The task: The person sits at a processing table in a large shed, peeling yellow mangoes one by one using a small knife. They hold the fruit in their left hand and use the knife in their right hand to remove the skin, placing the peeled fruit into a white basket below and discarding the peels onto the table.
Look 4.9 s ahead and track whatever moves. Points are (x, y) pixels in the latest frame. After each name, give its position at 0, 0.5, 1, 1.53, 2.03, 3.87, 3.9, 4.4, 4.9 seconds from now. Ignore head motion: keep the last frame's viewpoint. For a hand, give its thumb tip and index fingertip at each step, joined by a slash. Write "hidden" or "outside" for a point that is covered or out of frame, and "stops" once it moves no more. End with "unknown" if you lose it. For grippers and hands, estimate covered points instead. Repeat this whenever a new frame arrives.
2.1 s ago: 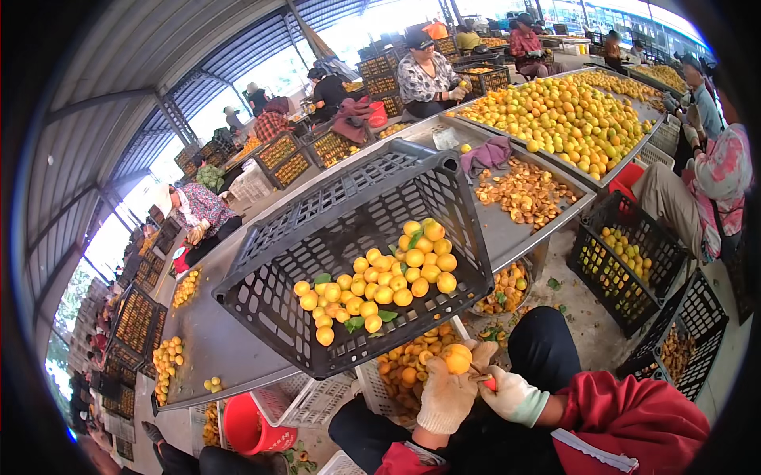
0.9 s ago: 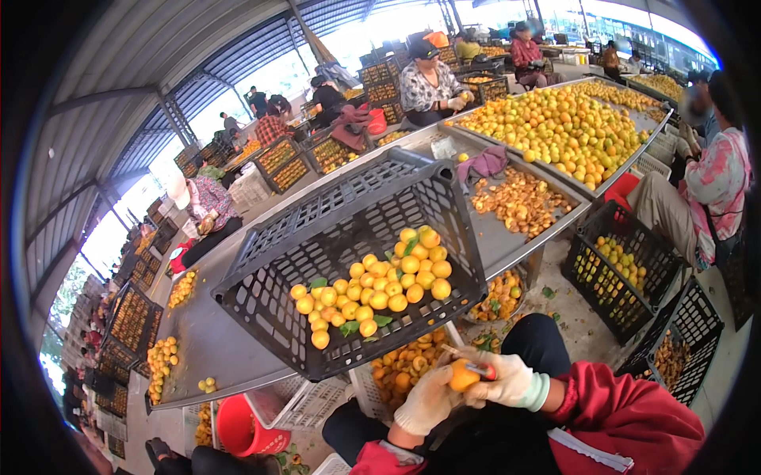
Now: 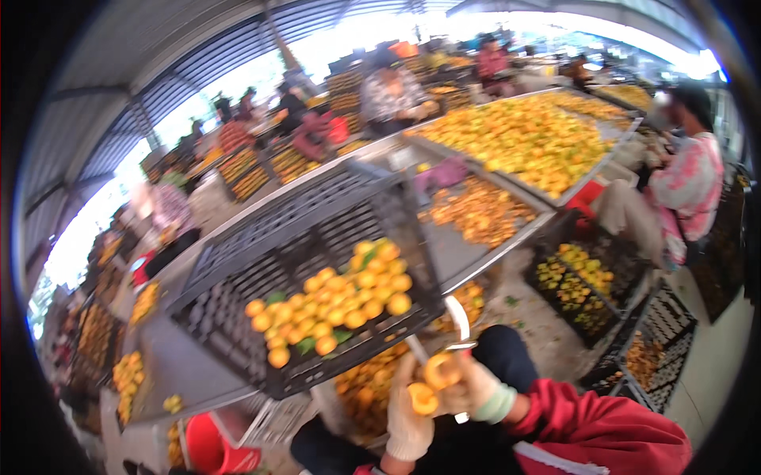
small red-handled knife: (460, 344) (445, 354) (486, 344) (474, 336) (475, 344) (480, 378) (481, 378) (457, 380) (413, 387)
yellow-orange fruit: (432, 384) (417, 394) (432, 393) (436, 401) (437, 405) hidden hidden hidden hidden
yellow-orange fruit: (278, 356) (278, 356) (278, 356) (278, 356) (278, 356) (272, 344) (272, 343) (316, 352) (382, 395)
left hand: (404, 381)/(413, 360) (409, 388)/(421, 381) (427, 390)/(433, 377) (422, 388)/(439, 392) (446, 400)/(436, 389) (285, 349)/(271, 347) (282, 348)/(268, 345) (330, 362)/(316, 341) (408, 405)/(394, 373)
right hand: (451, 375)/(434, 390) (434, 362)/(420, 352) (453, 345)/(450, 363) (448, 332)/(454, 366) (440, 348)/(444, 374) (485, 377)/(482, 364) (485, 381)/(480, 367) (466, 387)/(462, 377) (413, 400)/(416, 388)

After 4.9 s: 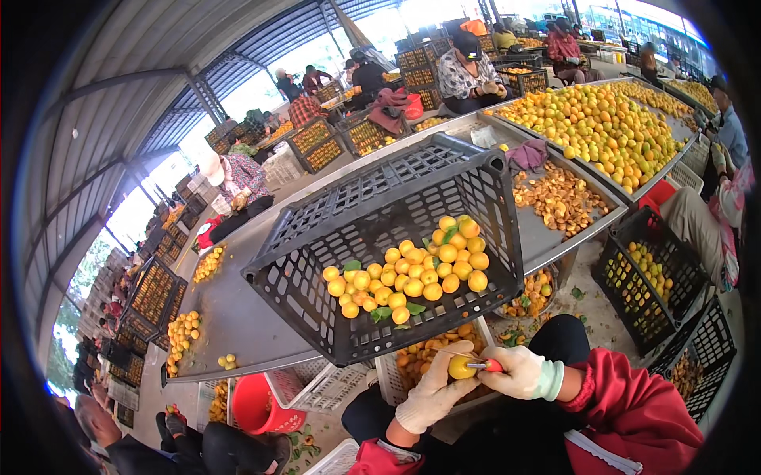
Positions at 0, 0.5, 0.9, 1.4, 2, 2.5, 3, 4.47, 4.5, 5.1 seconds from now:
small red-handled knife: (484, 365) (485, 364) (487, 363) (521, 362) (498, 377) (523, 374) (513, 376) (497, 379) (498, 379) (508, 375)
yellow-orange fruit: (461, 367) (481, 392) (480, 404) (458, 374) (458, 378) (494, 356) (476, 361) (501, 373) (504, 370) (493, 364)
left hand: (475, 382)/(468, 348) (476, 377)/(469, 355) (482, 378)/(473, 351) (470, 377)/(470, 338) (464, 378)/(459, 355) (483, 364)/(473, 340) (481, 372)/(474, 338) (467, 355)/(490, 344) (470, 354)/(496, 344) (473, 350)/(504, 343)
right hand: (482, 377)/(485, 365) (486, 370)/(481, 355) (480, 385)/(479, 385) (508, 374)/(507, 370) (488, 393)/(496, 382) (510, 385)/(521, 376) (506, 393)/(517, 383) (492, 387)/(501, 386) (492, 389)/(500, 387) (498, 382)/(506, 373)

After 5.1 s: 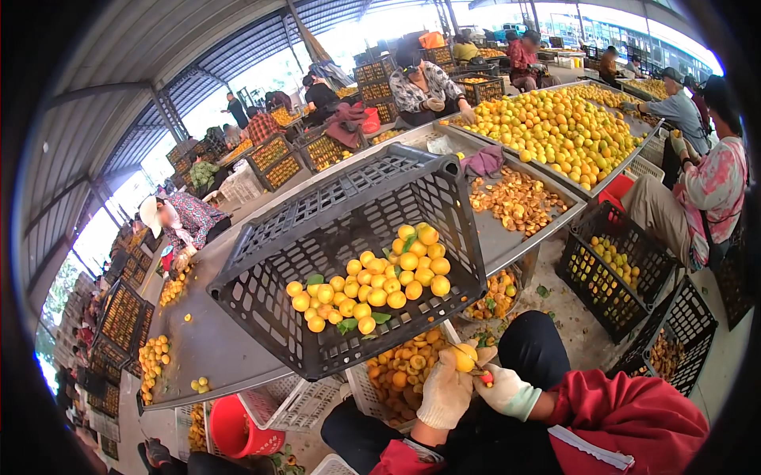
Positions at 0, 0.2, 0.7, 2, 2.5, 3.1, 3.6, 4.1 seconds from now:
small red-handled knife: (482, 374) (504, 370) (474, 368) (477, 347) (490, 319) (487, 330) (527, 289) (522, 312)
yellow-orange fruit: (464, 357) (448, 351) (468, 362) (463, 356) (461, 353) (456, 362) (466, 373) (469, 370)
left hand: (443, 352)/(474, 343) (432, 352)/(457, 339) (449, 346)/(471, 360) (471, 351)/(452, 331) (427, 356)/(452, 335) (436, 355)/(463, 348) (453, 360)/(474, 355) (471, 367)/(463, 349)
right hand: (473, 381)/(480, 373) (488, 379)/(495, 362) (468, 369)/(458, 347) (466, 352)/(456, 345) (488, 321)/(481, 350) (468, 347)/(463, 335) (493, 306)/(493, 324) (489, 315)/(486, 322)

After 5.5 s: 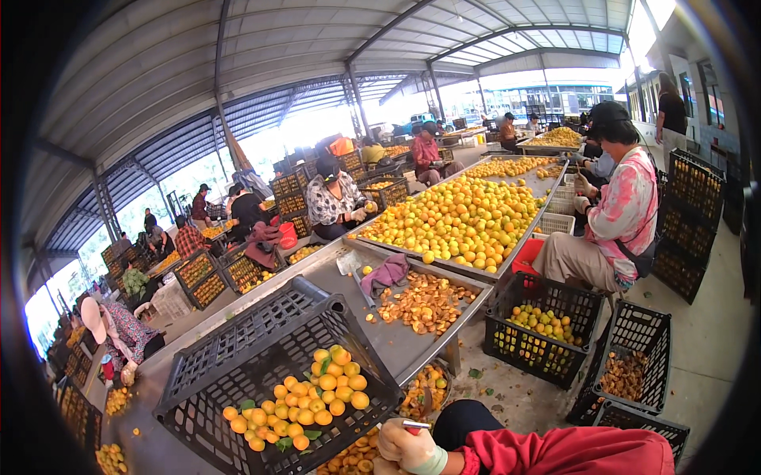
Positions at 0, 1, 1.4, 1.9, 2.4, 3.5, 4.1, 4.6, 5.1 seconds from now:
small red-handled knife: (415, 426) outside (488, 443) (611, 404) hidden (525, 367) (433, 468) (430, 462) (380, 445)
yellow-orange fruit: hidden outside (413, 468) (391, 463) (361, 462) (358, 461) hidden hidden hidden
left hand: (416, 463)/(393, 452) (410, 471)/(408, 464) (389, 457)/(413, 457) (371, 452)/(392, 451) (339, 454)/(359, 450) (342, 458)/(338, 451) (266, 442)/(252, 439) (253, 431)/(234, 422) (338, 456)/(335, 439)
right hand: (382, 426)/(395, 440) outside/(403, 470) (485, 446)/(479, 438) (608, 411)/(611, 409) unknown

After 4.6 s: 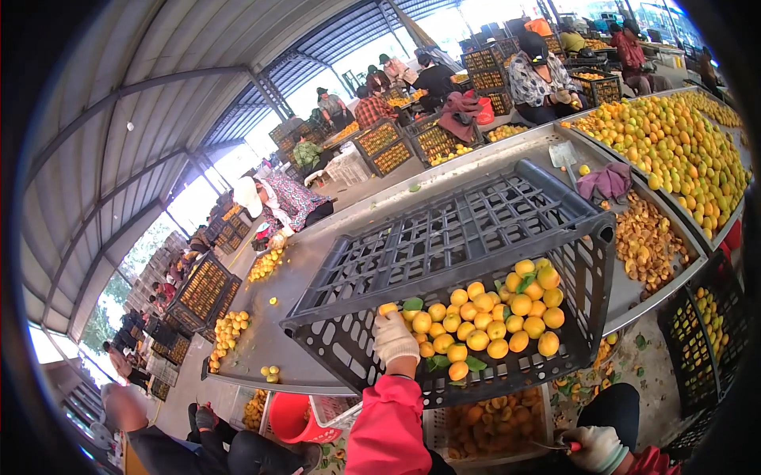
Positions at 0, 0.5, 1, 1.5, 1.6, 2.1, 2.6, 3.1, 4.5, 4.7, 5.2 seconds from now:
small red-handled knife: (564, 446) (545, 422) (545, 436) (575, 426) (580, 427) (589, 415) (547, 430) (543, 437) (551, 444) (551, 439) (553, 439)
yellow fruit: hidden (495, 415) (486, 423) (422, 366) stops
yellow-orange fruit: hidden hidden hidden hidden hidden (532, 361) (525, 431) (524, 444) (519, 438) stops
left hand: (405, 331)/(388, 317) (495, 421)/(502, 393) (498, 425)/(487, 401) (520, 325)/(503, 298) (524, 313)/(503, 290) (544, 374)/(533, 347) (529, 447)/(533, 416) (538, 452)/(530, 429) (520, 444)/(530, 420) (522, 440)/(526, 416) (521, 438)/(534, 412)
right hand: (574, 445)/(565, 435) (543, 440)/(544, 432) (544, 452)/(551, 442) (570, 440)/(577, 435) (573, 440)/(582, 437) (579, 429)/(585, 425) (545, 443)/(552, 430) (542, 441)/(551, 428) (552, 454)/(564, 446) (552, 448)/(565, 441) (556, 451)/(569, 442)

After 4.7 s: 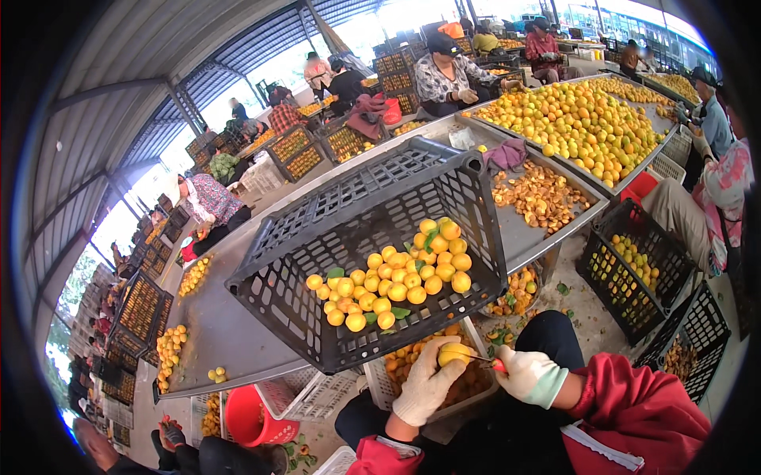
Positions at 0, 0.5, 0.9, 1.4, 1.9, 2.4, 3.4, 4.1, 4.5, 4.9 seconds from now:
small red-handled knife: (490, 362) (492, 362) (490, 371) (494, 365) (510, 351) (497, 371) (497, 373) (499, 355) (512, 323) (470, 335)
yellow-orange fruit: (454, 355) (456, 356) (466, 352) (470, 350) (463, 360) (485, 365) (492, 364) (484, 357) (478, 357) (429, 376)
left hand: (459, 361)/(456, 342) (456, 355)/(462, 334) (454, 348)/(480, 339) (467, 349)/(481, 342) (459, 367)/(471, 344) (486, 364)/(482, 349) (470, 356)/(492, 351) (491, 358)/(478, 336) (446, 359)/(461, 332) (400, 367)/(439, 362)
right hand: (495, 371)/(505, 362) (499, 372)/(510, 363) (484, 380)/(493, 364) (489, 375)/(498, 365) (493, 369)/(493, 340) (484, 389)/(481, 353) (483, 392)/(489, 350) (486, 366)/(484, 359) (508, 325)/(503, 355) (455, 344)/(453, 326)

